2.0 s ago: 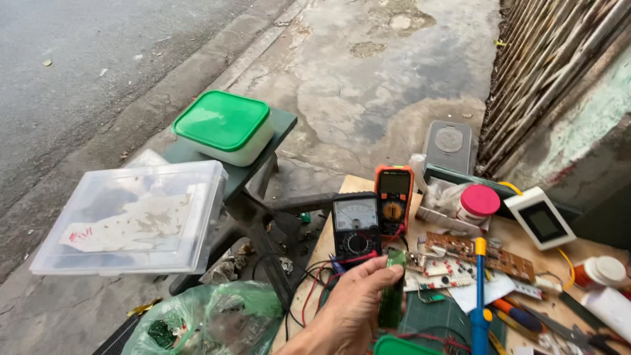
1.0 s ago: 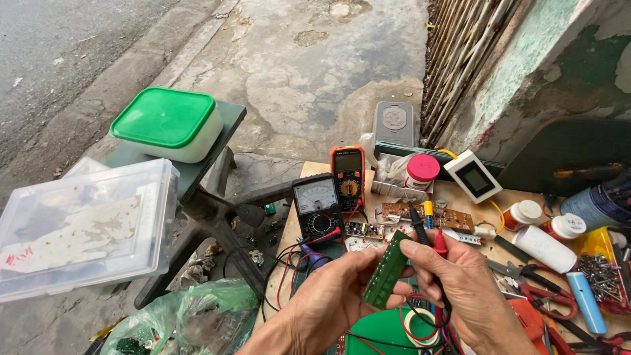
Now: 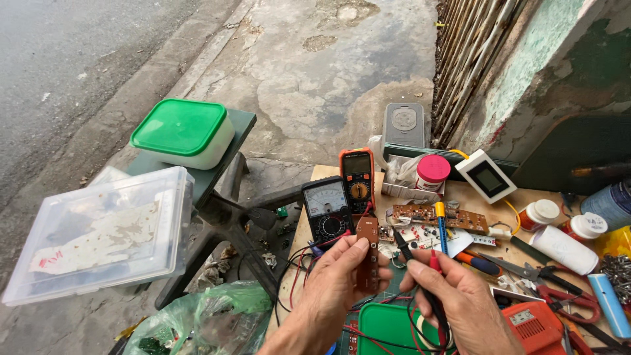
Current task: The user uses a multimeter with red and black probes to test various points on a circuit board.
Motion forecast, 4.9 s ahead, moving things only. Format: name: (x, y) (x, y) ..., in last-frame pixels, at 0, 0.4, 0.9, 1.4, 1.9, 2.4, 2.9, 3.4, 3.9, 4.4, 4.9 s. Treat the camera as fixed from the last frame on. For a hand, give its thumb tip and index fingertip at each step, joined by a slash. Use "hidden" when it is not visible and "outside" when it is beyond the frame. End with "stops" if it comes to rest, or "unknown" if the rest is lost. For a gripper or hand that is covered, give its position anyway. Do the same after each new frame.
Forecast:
narrow green and brown circuit board: (367, 255) (353, 271) (361, 296) (386, 346) (380, 354) (386, 351) stops
red multimeter probe: (437, 274) (433, 289) (430, 302) (424, 309) outside outside outside outside outside outside outside
black multimeter probe: (414, 266) (392, 274) (399, 286) (402, 296) (421, 352) outside outside (322, 338) (350, 317) (353, 312) (346, 315)
left hand: (365, 242)/(372, 249) (346, 262)/(364, 257) (366, 282)/(381, 287) (378, 335)/(390, 338) (375, 352)/(375, 340) (383, 342)/(380, 340) outside/(371, 347) (349, 342)/(355, 338) (379, 331)/(374, 335) (378, 324)/(370, 332) (371, 322)/(370, 331)
right hand: (412, 265)/(407, 257) (411, 289)/(396, 276) (392, 303)/(395, 282) (390, 306)/(409, 324) outside outside/(500, 346) outside outside/(458, 332) outside outside (395, 350)/(396, 340)

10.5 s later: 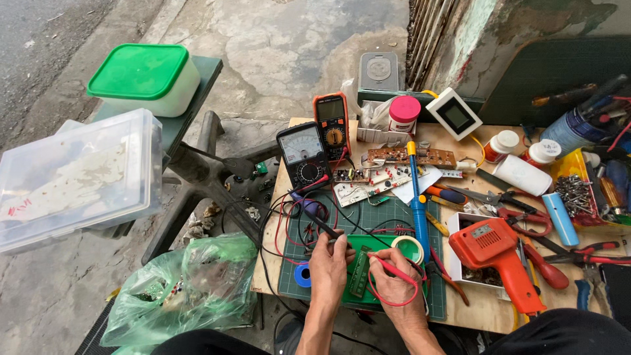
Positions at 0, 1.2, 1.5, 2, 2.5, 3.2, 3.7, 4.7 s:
narrow green and brown circuit board: (360, 273) (360, 273) (355, 275) (335, 267) (337, 267) (336, 265) (335, 267) (336, 272)
red multimeter probe: (394, 271) (397, 272) (389, 272) (360, 265) (358, 262) (362, 266) (366, 273) (365, 272)
black multimeter probe: (325, 228) (334, 230) (321, 234) (298, 242) (297, 242) (292, 246) (294, 243) (291, 257)
cream-rimmed magnifying glass with dark blue handle: (407, 250) (407, 250) (401, 249) (380, 249) stops
left hand: (342, 237)/(344, 232) (352, 242)/(345, 246) (341, 245)/(340, 248) (320, 249)/(320, 249) (322, 245)/(321, 247) (316, 247)/(315, 253) (316, 247)/(316, 255) (318, 253)/(313, 265)
right hand: (374, 261)/(374, 261) (377, 261)/(376, 260) (366, 260)/(366, 260) (341, 257)/(340, 255) (338, 256)/(339, 255) (341, 258)/(342, 254) (341, 264)/(340, 262) (342, 264)/(342, 261)

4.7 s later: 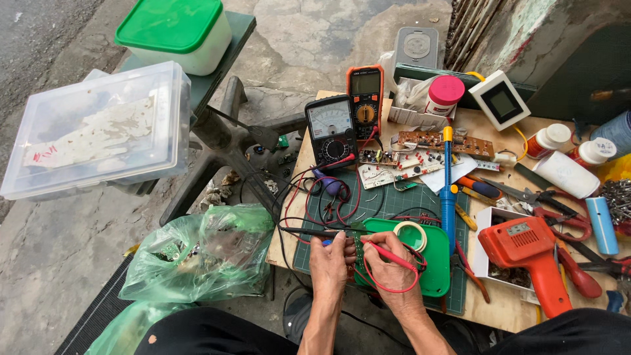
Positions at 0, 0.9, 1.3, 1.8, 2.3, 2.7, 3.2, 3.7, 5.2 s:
black multimeter probe: (313, 233) (313, 233) (313, 229) (313, 229) (314, 229) (315, 228) (315, 226) (316, 225) (317, 221)
left hand: (341, 232)/(334, 243) (342, 233)/(333, 244) (341, 233)/(335, 238) (341, 234)/(335, 233) (342, 233)/(335, 232) (341, 234)/(335, 229) stops

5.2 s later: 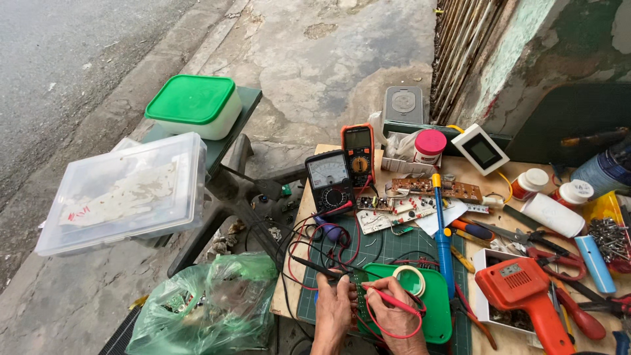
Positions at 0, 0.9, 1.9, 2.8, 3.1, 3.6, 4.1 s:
left hand: (344, 277)/(340, 277) (343, 279)/(337, 294) (345, 283)/(346, 282) stops

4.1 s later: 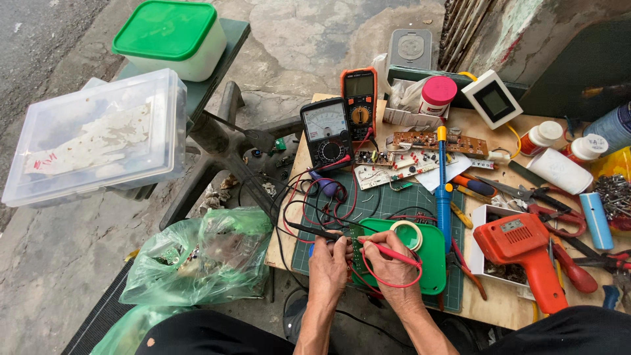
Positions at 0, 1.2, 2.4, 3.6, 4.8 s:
red multimeter probe: (392, 253) (392, 253) (390, 256) (390, 254) (395, 266)
black multimeter probe: (315, 231) (320, 228) (327, 220) (330, 221) (317, 236)
right hand: (367, 243)/(365, 243) (367, 244)/(365, 243) (367, 244)/(364, 243) (368, 243)/(366, 243) (369, 256)/(369, 257)

